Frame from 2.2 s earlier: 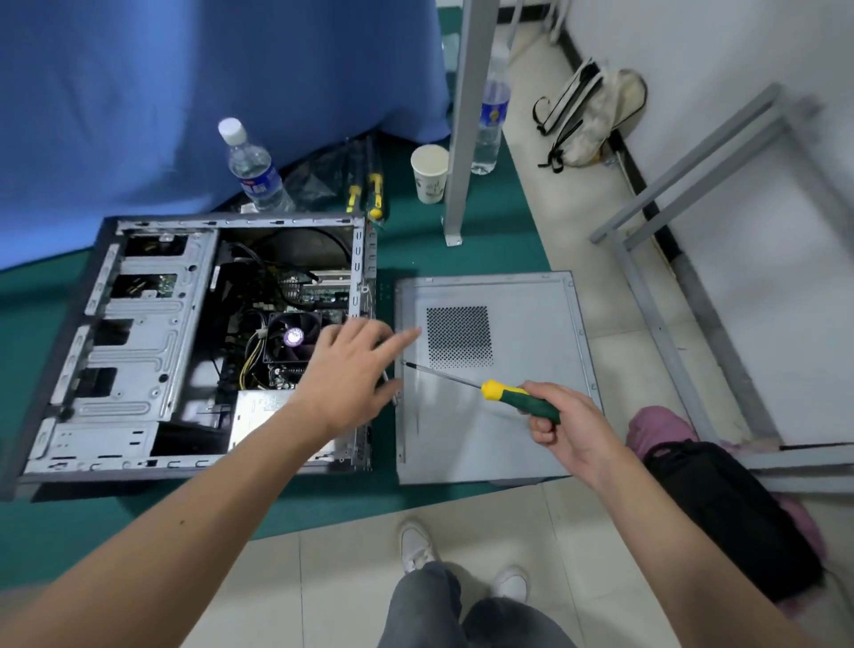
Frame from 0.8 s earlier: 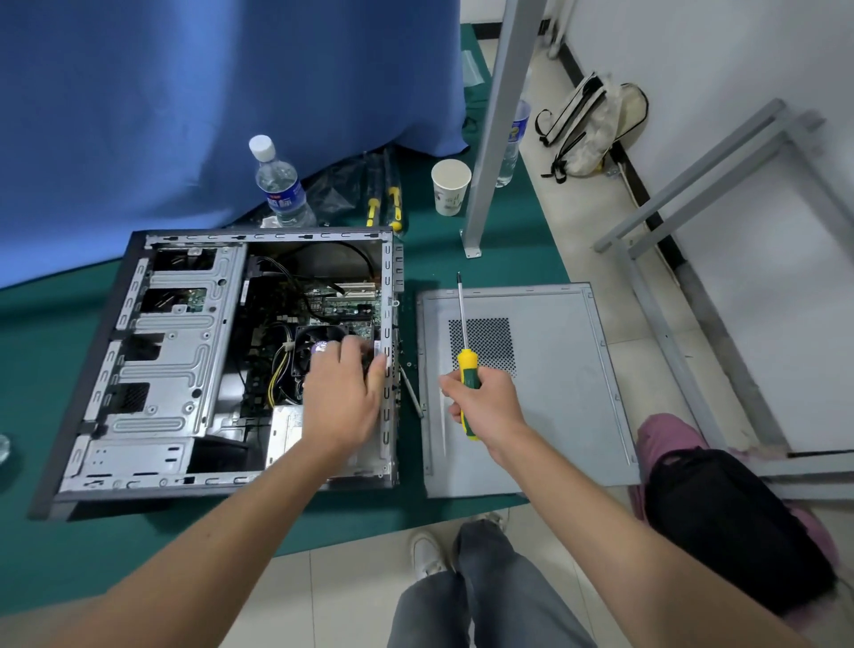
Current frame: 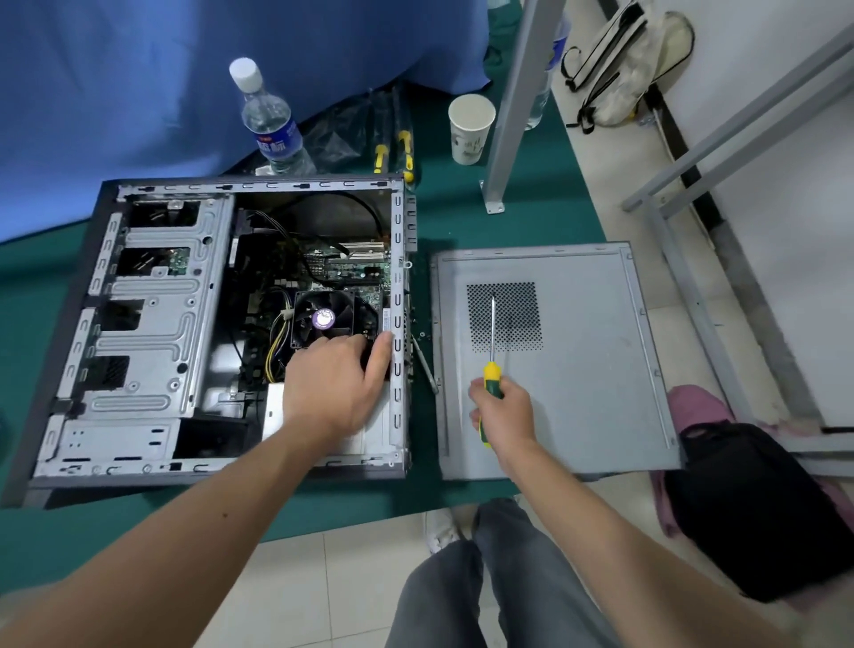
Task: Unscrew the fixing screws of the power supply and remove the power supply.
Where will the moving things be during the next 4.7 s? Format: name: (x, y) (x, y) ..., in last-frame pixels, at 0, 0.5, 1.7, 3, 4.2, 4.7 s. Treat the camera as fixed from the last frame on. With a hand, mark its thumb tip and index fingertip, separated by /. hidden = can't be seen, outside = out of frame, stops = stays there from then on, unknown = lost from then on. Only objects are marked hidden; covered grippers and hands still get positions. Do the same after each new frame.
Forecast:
green and yellow screwdriver: (491, 371) (507, 428) (510, 463) (510, 452) (508, 445) (506, 443)
left hand: (385, 332)/(357, 381) (392, 383)/(370, 395) (387, 380)/(369, 401) stops
right hand: (477, 399)/(474, 396) (528, 449)/(518, 436) (535, 468)/(525, 460) (544, 438)/(541, 425) (553, 414)/(552, 443) (552, 411)/(547, 440)

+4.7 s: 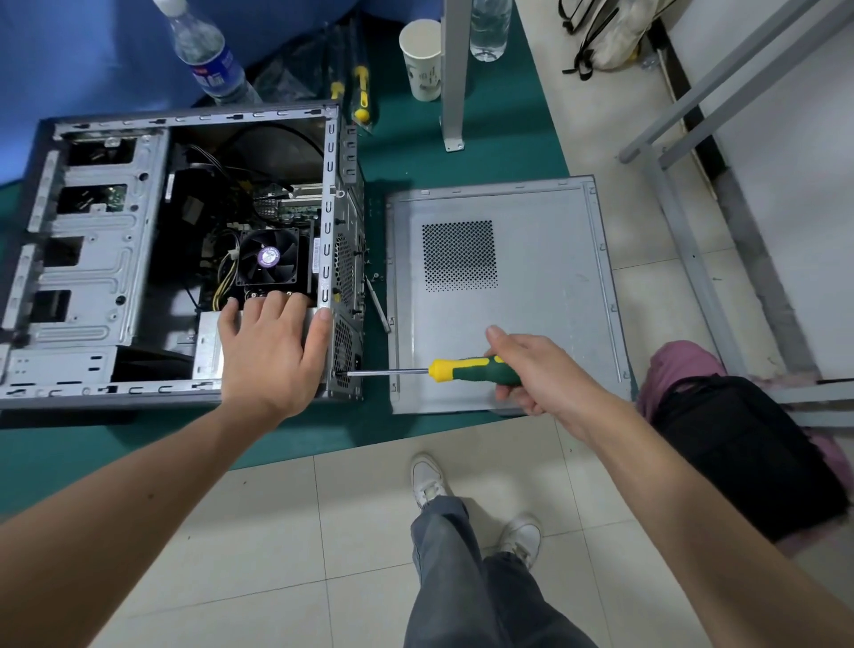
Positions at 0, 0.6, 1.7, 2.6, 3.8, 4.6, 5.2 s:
green and yellow screwdriver: (439, 370) (441, 363) (440, 367) (443, 368) (443, 382) (487, 342) (398, 271)
small metal screw: (347, 374) (348, 374) (350, 374) (342, 374) (352, 376) (358, 339) (363, 308)
left hand: (315, 308)/(302, 332) (315, 309)/(303, 332) (315, 309)/(302, 331) (316, 308)/(304, 330) (345, 374)/(338, 348) (343, 323)/(337, 334) (359, 303)/(378, 310)
right hand: (484, 337)/(481, 368) (486, 362)/(488, 324) (486, 344)/(483, 348) (494, 383)/(487, 344) (486, 360)/(483, 373) (522, 360)/(517, 358) (353, 304)/(365, 305)

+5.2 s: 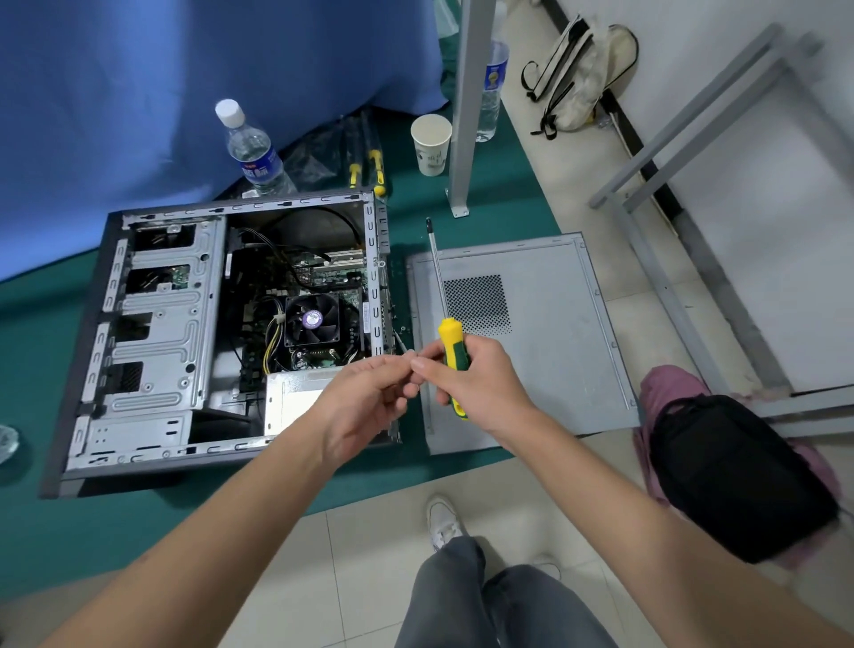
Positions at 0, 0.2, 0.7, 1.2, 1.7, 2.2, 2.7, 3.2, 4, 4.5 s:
green and yellow screwdriver: (450, 330) (450, 332) (426, 318) (461, 377) (482, 408) (470, 393) (466, 394) (465, 393) (468, 386) (465, 376)
left hand: (417, 358)/(430, 362) (377, 336)/(385, 357) (350, 323)/(335, 355) (370, 326)/(344, 367) (380, 328)/(358, 378) stops
right hand: (414, 360)/(423, 360) (423, 357)/(426, 361) (411, 334)/(414, 341) (451, 413)/(453, 388) (500, 407)/(494, 405) (487, 388)/(481, 390) (487, 388)/(476, 390) (487, 387)/(475, 390) (484, 388)/(480, 380) (479, 375)/(477, 367)

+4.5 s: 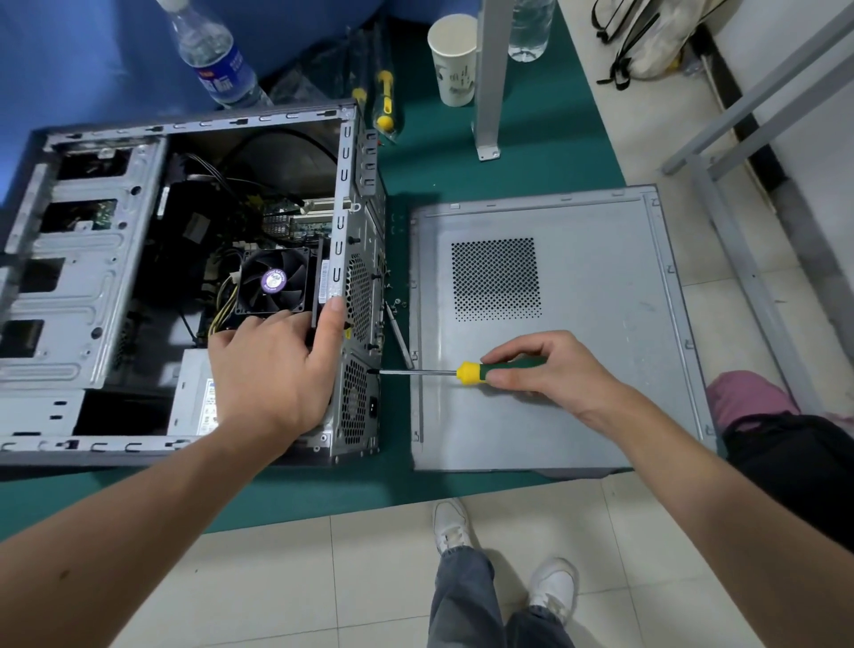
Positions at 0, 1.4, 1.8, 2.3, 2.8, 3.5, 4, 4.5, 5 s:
green and yellow screwdriver: (467, 373) (466, 367) (467, 366) (465, 372) (466, 375) (469, 373) (475, 409) (472, 436) (470, 439)
right hand: (486, 374)/(485, 362) (509, 356)/(508, 351) (507, 359)/(509, 347) (504, 382)/(500, 357) (497, 394)/(487, 368) (514, 350)/(528, 384) (518, 383)/(531, 414) (517, 409)/(528, 443) (515, 411)/(524, 442)

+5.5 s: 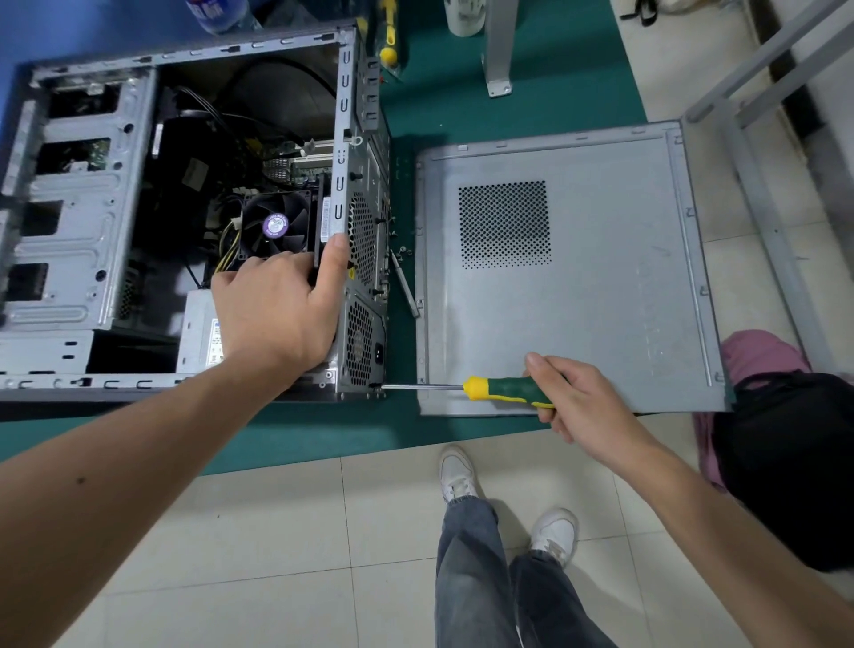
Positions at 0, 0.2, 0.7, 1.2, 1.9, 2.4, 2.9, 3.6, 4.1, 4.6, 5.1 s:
right hand: (526, 356)/(527, 392) (516, 386)/(523, 372) (517, 379)/(520, 359) (518, 375)/(521, 340) (517, 379)/(518, 354) (520, 369)/(520, 338) (520, 362)/(518, 344) (518, 380)/(521, 339) (518, 378)/(520, 343) (518, 373)/(519, 351) (521, 371)/(519, 348)

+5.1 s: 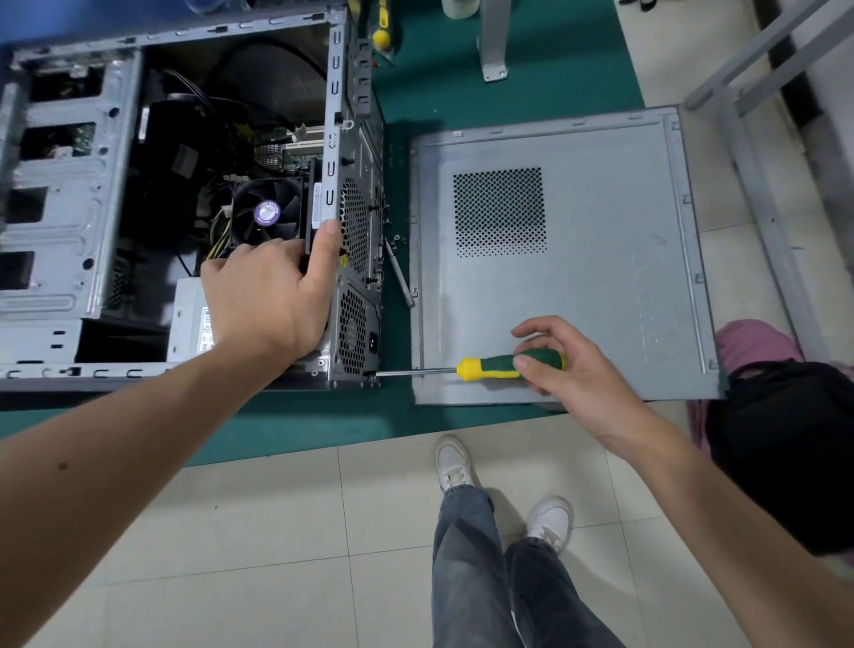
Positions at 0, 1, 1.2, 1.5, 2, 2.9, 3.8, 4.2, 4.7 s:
green and yellow screwdriver: (468, 369) (469, 371) (468, 367) (469, 370) (469, 368) (443, 311) (393, 289) (399, 287) (310, 157)
left hand: (332, 224)/(307, 298) (331, 223)/(308, 296) (332, 223)/(307, 297) (331, 225)/(308, 298) (330, 224)/(308, 296) (332, 226)/(316, 299) (327, 228)/(317, 293) (329, 230)/(321, 295) (285, 221)/(318, 226)
right hand: (515, 360)/(514, 336) (515, 348)/(507, 349) (512, 369)/(515, 333) (516, 350)/(509, 344) (511, 366)/(508, 341) (399, 362)/(406, 347) (377, 337)/(368, 306) (371, 335)/(371, 318) (280, 196)/(295, 185)

